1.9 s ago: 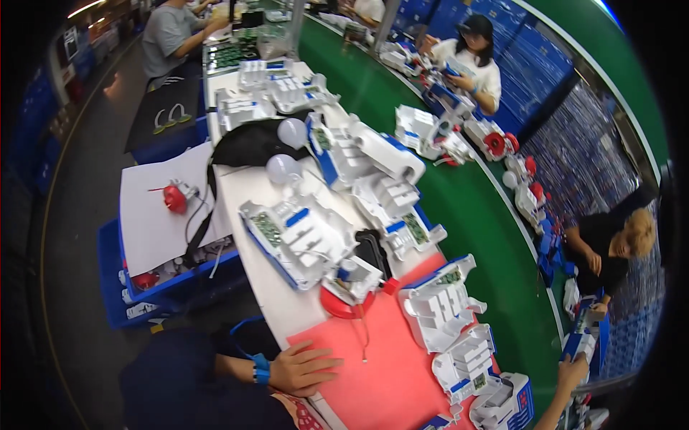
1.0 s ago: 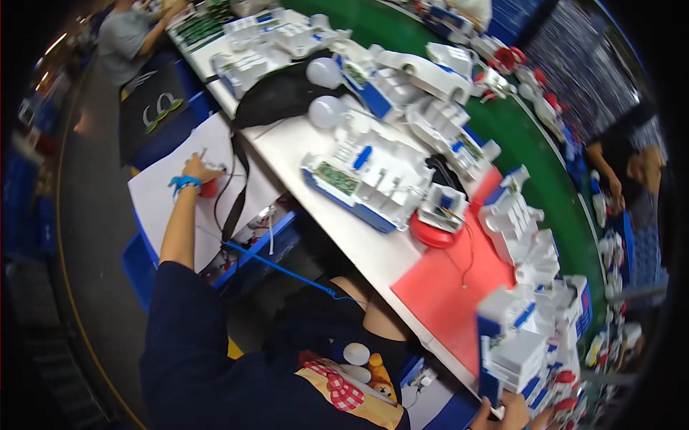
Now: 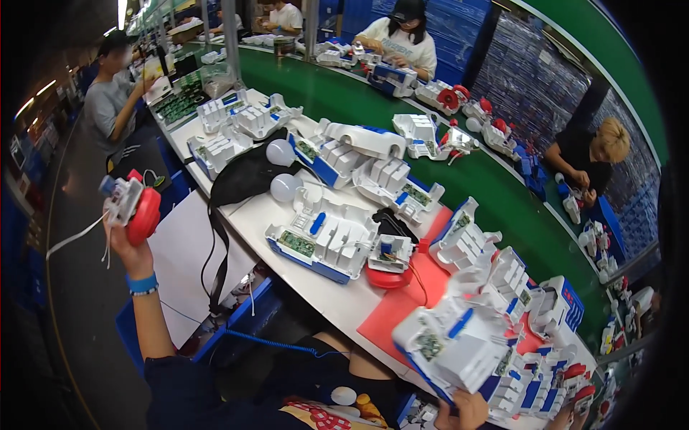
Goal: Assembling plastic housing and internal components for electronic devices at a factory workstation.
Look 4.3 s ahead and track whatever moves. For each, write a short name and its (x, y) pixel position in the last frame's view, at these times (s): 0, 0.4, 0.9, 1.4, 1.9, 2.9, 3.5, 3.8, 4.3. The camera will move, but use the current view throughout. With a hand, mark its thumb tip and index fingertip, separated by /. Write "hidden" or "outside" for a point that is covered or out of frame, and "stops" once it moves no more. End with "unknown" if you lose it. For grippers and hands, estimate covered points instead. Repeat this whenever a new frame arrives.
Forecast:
red and white motor assembly: (135, 207) (244, 301) (426, 332) (462, 380) (477, 423) outside (432, 416) (446, 420) (456, 409)
white and blue housing with circuit board: (452, 344) (424, 324) (433, 323) (444, 322) stops
left hand: (113, 222)/(112, 201) (172, 320)/(265, 210) (413, 297)/(442, 296) (463, 392)/(495, 316) (483, 423)/(524, 345) outside/(477, 427) (416, 390)/(453, 374) (405, 347)/(429, 327) (409, 357)/(431, 327)
right hand: (441, 401)/(450, 391) (414, 378)/(421, 373) (434, 368)/(454, 356) (459, 429)/(507, 353) outside/(519, 395) outside (425, 412)/(438, 418) (438, 419)/(451, 421) outside

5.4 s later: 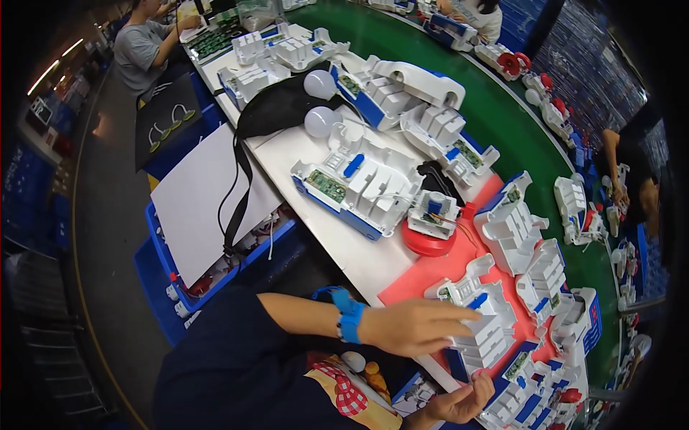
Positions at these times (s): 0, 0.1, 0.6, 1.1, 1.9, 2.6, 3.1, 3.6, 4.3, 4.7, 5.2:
white bulb with ribbon cable: (320, 121) (320, 121) (324, 119) (190, 32) (503, 242) (542, 260) (469, 284) (434, 272) (424, 271) stops
left hand: (444, 339)/(464, 327) (423, 286)/(440, 277) (322, 130)/(326, 103) (195, 47)/(185, 14) (466, 233)/(528, 235) (531, 252)/(569, 255) (449, 293)/(480, 277) (410, 297)/(434, 280) (421, 323)/(430, 311) (425, 318)/(435, 311) (427, 320)/(436, 311)
right hand: (473, 384)/(479, 378) (477, 384)/(482, 379) (466, 394)/(475, 389) (445, 358)/(468, 352) (541, 339)/(553, 321) (469, 347)/(465, 346) (478, 340)/(481, 331) (451, 328)/(453, 323) (454, 325)/(457, 323) (460, 328)/(460, 326) (457, 333)/(456, 328)

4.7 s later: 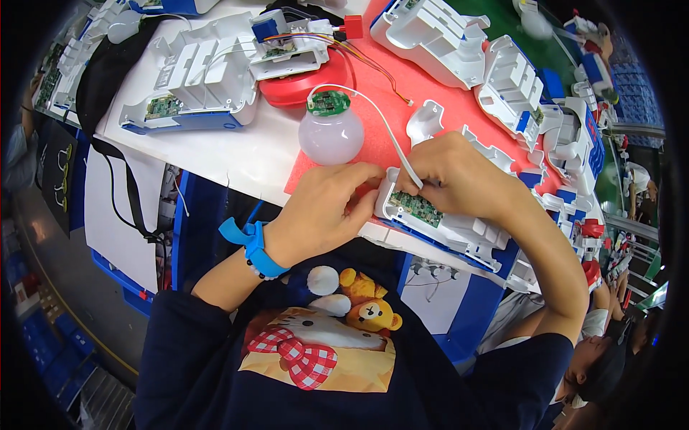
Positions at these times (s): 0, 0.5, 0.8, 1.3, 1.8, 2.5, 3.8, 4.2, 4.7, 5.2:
left hand: (370, 192)/(380, 177) (375, 192)/(381, 176) (361, 197)/(367, 182) (364, 190)/(371, 172) (365, 193)/(374, 176) (369, 234)/(382, 193) (335, 219)/(348, 178) (342, 219)/(361, 182) (351, 232)/(368, 188) (366, 227)/(372, 198)
right hand: (426, 185)/(423, 184) (424, 194)/(418, 189) (408, 195)/(395, 187) (405, 202)/(399, 194) (412, 203)/(405, 188) (413, 205)/(414, 199) (379, 194)/(377, 182) (387, 193)/(386, 185) (422, 271)/(429, 266) (391, 265)/(365, 252)

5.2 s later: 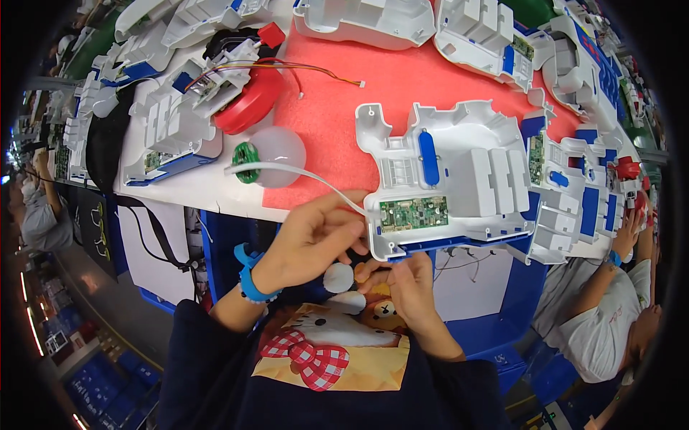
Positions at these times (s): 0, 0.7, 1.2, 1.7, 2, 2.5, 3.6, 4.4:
white and blue housing with circuit board: (447, 183) (426, 173) (438, 183) (447, 154) (435, 138) stops
white bulb with ribbon cable: (104, 103) (104, 103) (104, 103) (104, 103) (104, 103) (129, 92) hidden outside
left hand: (355, 222)/(362, 190) (345, 220)/(337, 209) (361, 222)/(345, 215) (407, 177)/(396, 179) (290, 267)/(309, 230) (139, 97)/(120, 86) (192, 227)/(95, 16) (257, 236)/outside
right hand: (395, 258)/(371, 247) (382, 241)/(369, 220) (372, 230)/(373, 211) (450, 193)/(407, 199) (436, 206)/(412, 196) (434, 266)/(411, 254) unknown

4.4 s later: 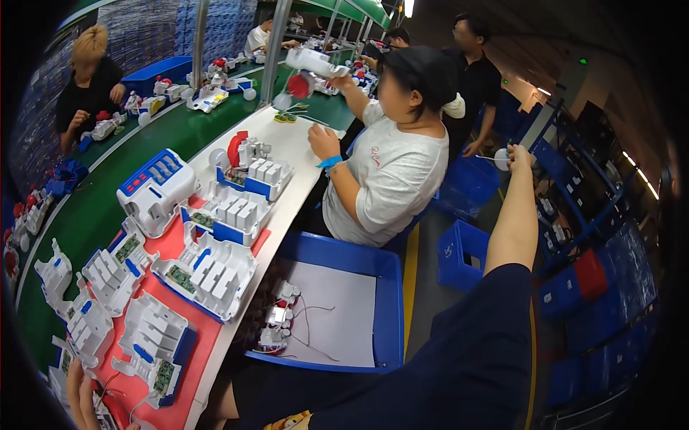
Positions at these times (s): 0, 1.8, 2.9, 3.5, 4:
red and white motor assembly: (116, 413) (116, 413) (116, 413) (116, 409) (104, 398)
left hand: (128, 422)/(86, 372) outside/(127, 423) outside/(101, 413) (124, 420)/(102, 406) (121, 419)/(101, 405)
right hand: (514, 145)/(511, 143) (392, 188)/(402, 170) (210, 394)/(201, 397) (222, 396)/(214, 405) (240, 394)/(230, 403)

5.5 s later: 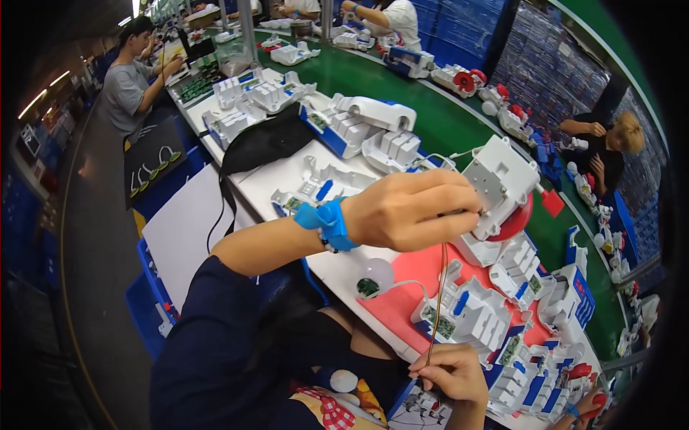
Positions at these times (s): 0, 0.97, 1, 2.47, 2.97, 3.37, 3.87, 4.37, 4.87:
red and white motor assembly: (502, 188) (468, 200) (462, 199) hidden (440, 137) (434, 219) (434, 238) (424, 225) (413, 226)
white and blue housing with circuit board: (578, 253) hidden hidden (590, 289) (569, 260) (530, 215) (391, 114) (469, 51) (513, 155)
left hand: (391, 161)/(403, 138) (417, 204)/(432, 190) (415, 204)/(431, 190) unknown
right hand: (421, 365)/(415, 363) (433, 323)/(434, 319) (428, 327)/(428, 322) (574, 299)/(584, 296) (613, 310)/(617, 321) unknown

